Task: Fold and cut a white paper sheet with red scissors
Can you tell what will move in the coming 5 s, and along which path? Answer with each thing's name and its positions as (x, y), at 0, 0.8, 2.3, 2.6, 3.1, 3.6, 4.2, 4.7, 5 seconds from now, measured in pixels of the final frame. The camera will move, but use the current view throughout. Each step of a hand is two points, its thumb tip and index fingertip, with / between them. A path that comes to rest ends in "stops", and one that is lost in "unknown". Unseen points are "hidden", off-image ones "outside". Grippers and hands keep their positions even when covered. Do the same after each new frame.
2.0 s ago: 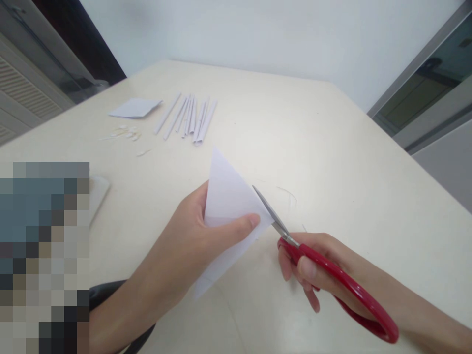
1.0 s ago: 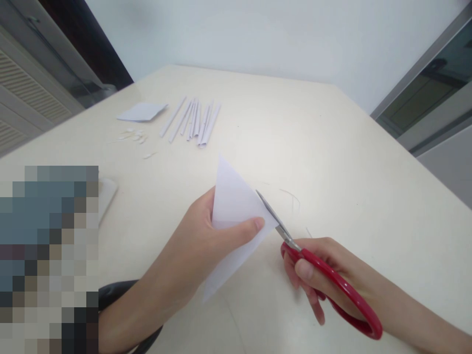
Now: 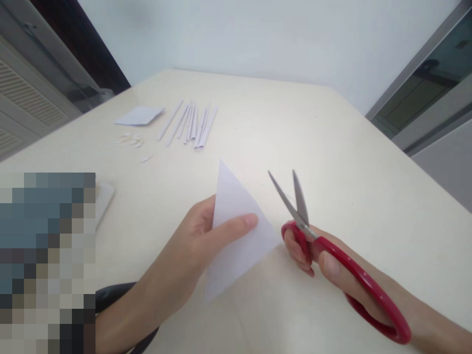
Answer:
white paper sheet: (237, 232) (256, 250) (254, 250) (253, 251) (263, 265) (270, 282) (271, 306) (274, 314) (271, 325)
red-handled scissors: (319, 246) (306, 260) (301, 254) (302, 255) (310, 222) (297, 210) (291, 223) stops
left hand: (259, 217)/(260, 221) (264, 228)/(271, 240) (271, 222)/(270, 241) (269, 224)/(268, 242) (278, 237)/(274, 259) (285, 256)/(292, 272) (284, 271)/(299, 284) (293, 274)/(304, 305) (296, 287)/(312, 328)
right hand: (311, 253)/(315, 272) (287, 269)/(318, 289) (278, 271)/(312, 288) (280, 273)/(310, 291) (296, 228)/(311, 244) (307, 222)/(298, 218) (313, 231)/(289, 221) (288, 260)/(299, 269) (285, 277)/(310, 288)

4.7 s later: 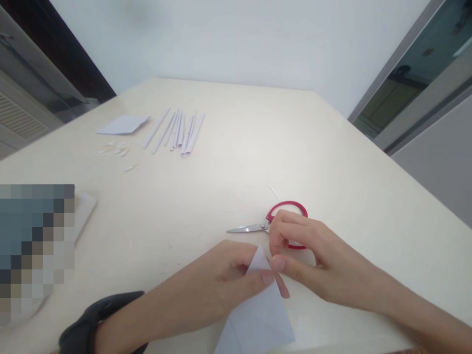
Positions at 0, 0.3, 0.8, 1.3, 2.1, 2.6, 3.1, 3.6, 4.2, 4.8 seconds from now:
white paper sheet: (257, 313) (254, 324) (259, 302) (269, 259) (267, 230) (254, 248) (252, 233) (263, 242) stops
left hand: (276, 271)/(288, 301) (279, 284)/(294, 322) (276, 276)/(281, 276) (277, 297)/(275, 229) (252, 228)/(262, 220) (249, 217)/(275, 218) (259, 241)/(267, 223) (266, 242)/(277, 236) (269, 246)/(280, 242) (266, 269)/(280, 241)
right hand: (271, 258)/(282, 266) (269, 276)/(291, 283) (275, 238)/(298, 261) (289, 207)/(309, 240) (288, 232)/(280, 222) (291, 243)/(247, 230) (295, 239)/(247, 224) (271, 249)/(266, 232) (272, 246)/(276, 244) (270, 252)/(271, 251)

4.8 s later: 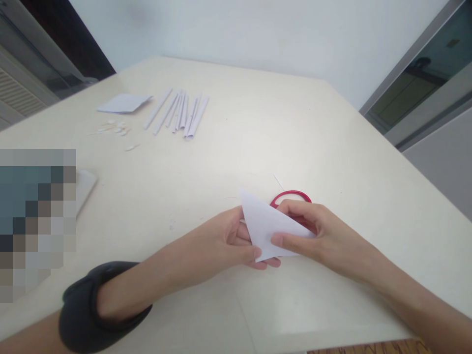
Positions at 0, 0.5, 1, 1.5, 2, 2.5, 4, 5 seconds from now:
white paper sheet: (269, 229) (277, 222) (278, 220) (277, 220) (276, 219) (283, 243) (300, 223) (300, 224)
left hand: (269, 254)/(284, 229) (271, 246)/(278, 253) (269, 247)/(280, 253) (270, 244)/(281, 250) (261, 247)/(274, 254) (259, 263)/(267, 269) (273, 248)/(270, 252) (270, 247)/(269, 248)
right hand: (273, 238)/(275, 238) (279, 234)/(275, 237) (279, 231)/(276, 236) (278, 233)/(279, 234) (276, 232)/(279, 233) (279, 231)/(299, 238) (275, 236)/(276, 233) (275, 236)/(277, 230)

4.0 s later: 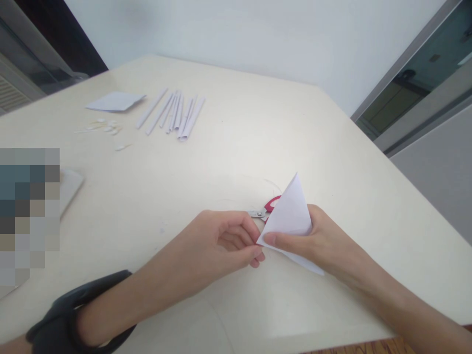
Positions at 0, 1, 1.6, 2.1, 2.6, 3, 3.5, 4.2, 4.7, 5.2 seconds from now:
white paper sheet: (292, 226) (292, 227) (293, 228) (292, 237) (287, 240) (285, 245) (288, 261) (273, 221) (272, 201) (260, 186)
left hand: (265, 252)/(262, 255) (262, 251)/(261, 251) (262, 244)/(258, 254) (259, 247)/(253, 255) (253, 254)/(250, 260) (254, 258)/(249, 264) (250, 259)/(248, 265) (244, 237)/(235, 243) (248, 220)/(235, 228) (241, 207)/(233, 214)
right hand: (267, 239)/(269, 237) (267, 239)/(269, 234) (267, 240)/(271, 238) (271, 223)/(277, 235) (280, 217)/(285, 233) (279, 214)/(281, 230) (290, 196)/(285, 225) (275, 215)/(287, 238) (283, 202)/(296, 241) (285, 202)/(303, 230)

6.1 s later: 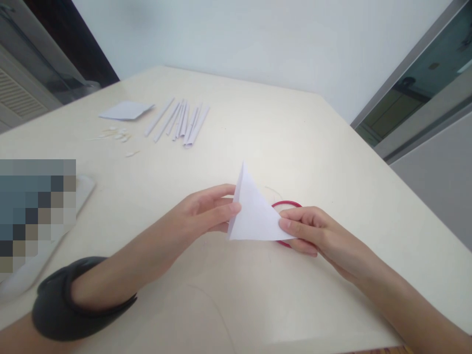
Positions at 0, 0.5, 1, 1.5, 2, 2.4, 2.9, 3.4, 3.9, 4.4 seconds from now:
white paper sheet: (255, 213) (248, 232) (245, 229) (245, 233) (246, 238) (245, 233) (251, 235) (255, 234) (257, 245) (266, 257)
left hand: (239, 205)/(252, 193) (245, 206)/(257, 195) (248, 205)/(255, 210) (246, 207)/(251, 215) (247, 208)/(253, 221) (251, 227)/(252, 222) (254, 235)/(260, 215) (249, 235)/(251, 235) (254, 243)/(255, 252) (266, 244)/(273, 230)
right hand: (278, 220)/(309, 246) (274, 234)/(291, 262) (259, 267)/(260, 236) (259, 259)/(266, 230) (259, 262)/(264, 230) (275, 226)/(283, 240) (282, 213)/(286, 229) (277, 220)/(279, 223) (274, 230)/(272, 233) (279, 228)/(269, 234)

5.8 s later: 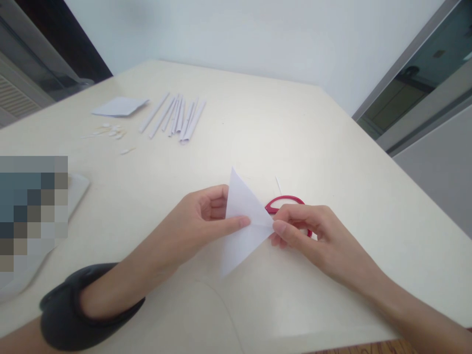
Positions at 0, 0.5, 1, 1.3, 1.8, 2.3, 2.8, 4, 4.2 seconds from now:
white paper sheet: (244, 224) (241, 227) (250, 220) (251, 220) (246, 234) (249, 236) (245, 245) (250, 252) (248, 258)
left hand: (252, 221)/(261, 199) (259, 231)/(262, 215) (238, 222)/(236, 209) (237, 218)/(238, 202) (255, 230)/(267, 210) (250, 228)/(266, 202) (254, 232)/(263, 217) (245, 224)/(242, 224) (252, 229)/(253, 233)
right hand: (271, 227)/(281, 247) (267, 234)/(279, 252) (274, 230)/(286, 251) (278, 227)/(290, 249) (272, 241)/(285, 260) (274, 235)/(290, 255) (272, 239)/(286, 259) (268, 248)/(276, 268) (268, 254)/(285, 273)

